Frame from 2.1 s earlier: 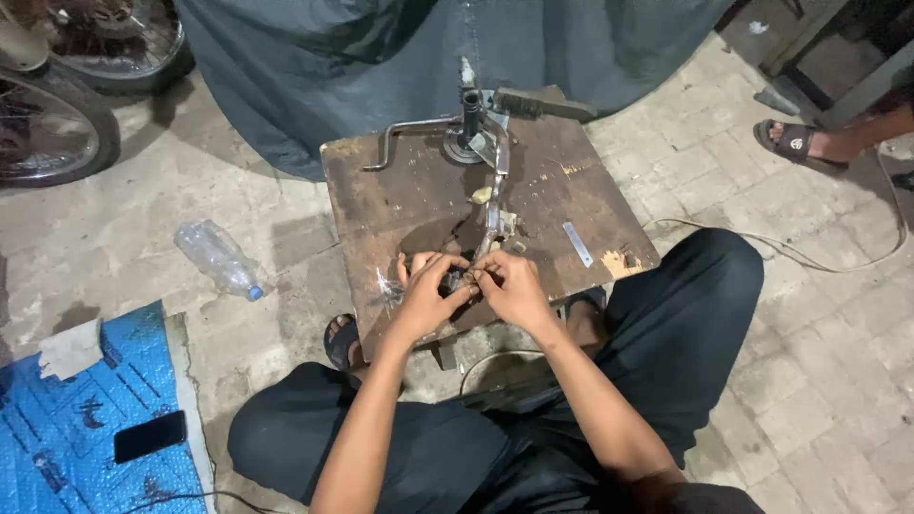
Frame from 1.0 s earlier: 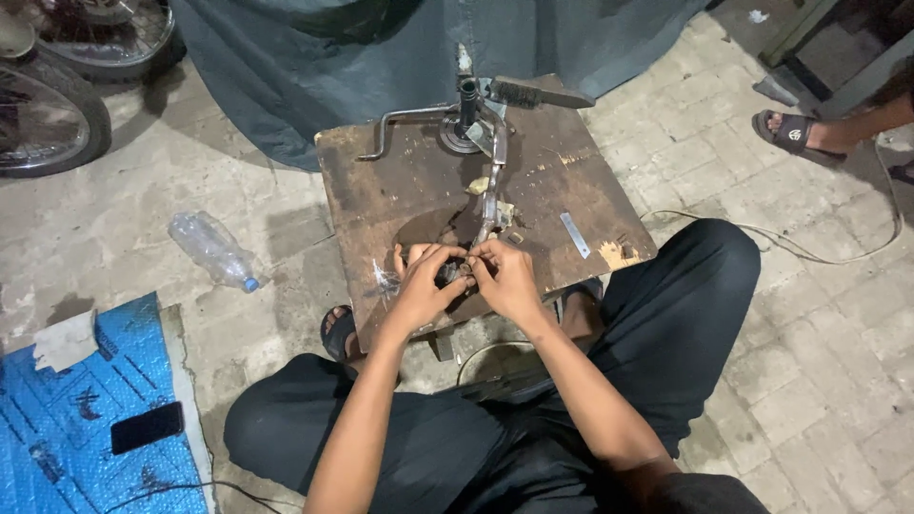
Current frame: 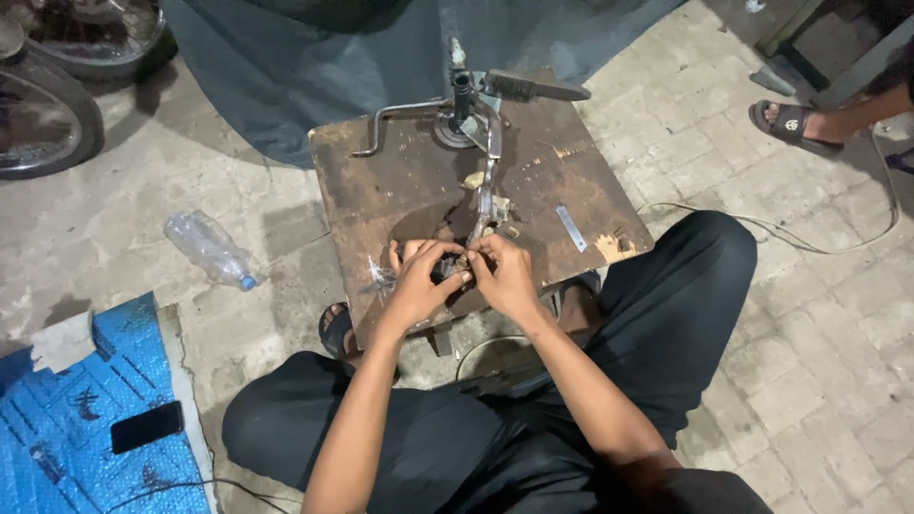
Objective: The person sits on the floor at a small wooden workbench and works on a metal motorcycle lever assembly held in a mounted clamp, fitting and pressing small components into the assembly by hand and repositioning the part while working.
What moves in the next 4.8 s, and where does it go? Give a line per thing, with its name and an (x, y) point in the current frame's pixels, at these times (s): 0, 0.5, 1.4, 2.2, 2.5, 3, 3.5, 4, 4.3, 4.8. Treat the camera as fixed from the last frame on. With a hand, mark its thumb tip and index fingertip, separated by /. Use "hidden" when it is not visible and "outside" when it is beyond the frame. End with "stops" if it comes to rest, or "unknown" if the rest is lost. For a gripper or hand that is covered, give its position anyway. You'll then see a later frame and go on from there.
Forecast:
left hand: (463, 275)/(465, 247) (464, 273)/(465, 250) (465, 271)/(462, 250) (460, 273)/(459, 249) (461, 276)/(455, 244) (463, 276)/(455, 248) (462, 280)/(449, 251) (467, 280)/(443, 232) (466, 279)/(454, 238) (460, 282)/(454, 236)

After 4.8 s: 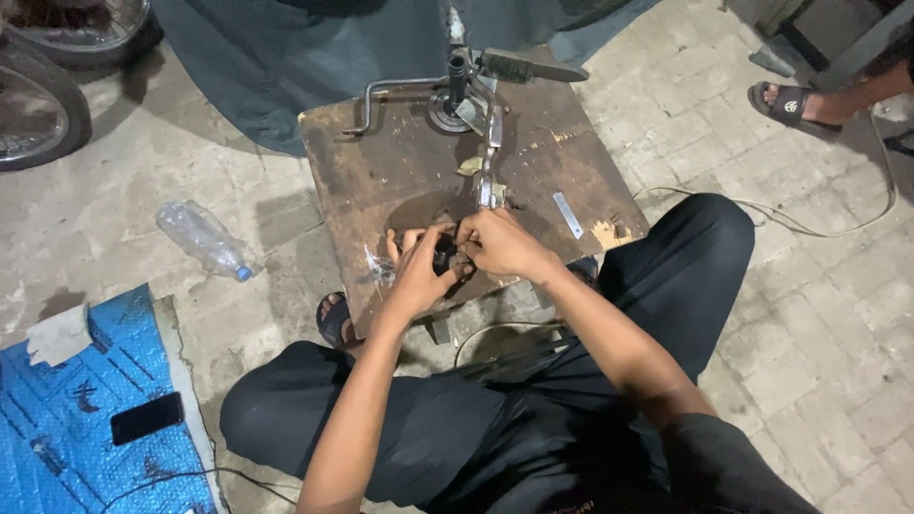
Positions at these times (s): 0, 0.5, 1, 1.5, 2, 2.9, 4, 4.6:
left hand: (461, 270)/(455, 224) (469, 267)/(447, 214) (462, 270)/(435, 201) (470, 266)/(446, 206) (464, 263)/(454, 222) (462, 260)/(459, 246) (454, 250)/(457, 247) (454, 251)/(460, 250)

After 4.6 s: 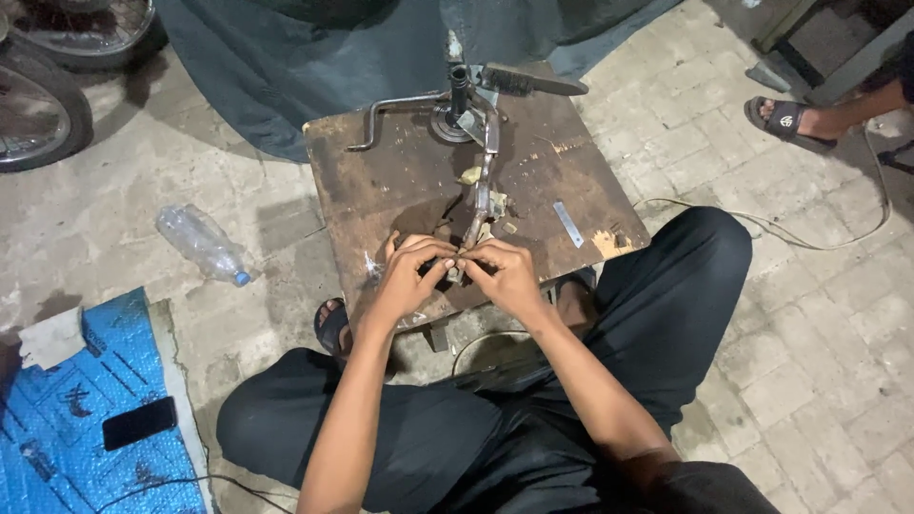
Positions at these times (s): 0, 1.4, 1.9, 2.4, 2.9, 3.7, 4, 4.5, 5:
small thin dark metal piece: (456, 258) (457, 259) (462, 260) (473, 256) (464, 267) (473, 268) (471, 266) (470, 273) (466, 280)
left hand: (450, 258)/(456, 257) (452, 260)/(449, 255) (451, 259)/(449, 255) (443, 253)/(443, 251) (460, 273)/(457, 267) (464, 288)/(452, 253) (465, 287)/(452, 253) (460, 286)/(452, 252) (456, 285)/(451, 251)
right hand: (465, 263)/(461, 258) (462, 267)/(462, 261) (468, 264)/(466, 254) (481, 244)/(476, 246) (472, 280)/(466, 268) (480, 264)/(474, 255) (478, 262)/(474, 255) (481, 275)/(474, 268) (474, 283)/(469, 276)

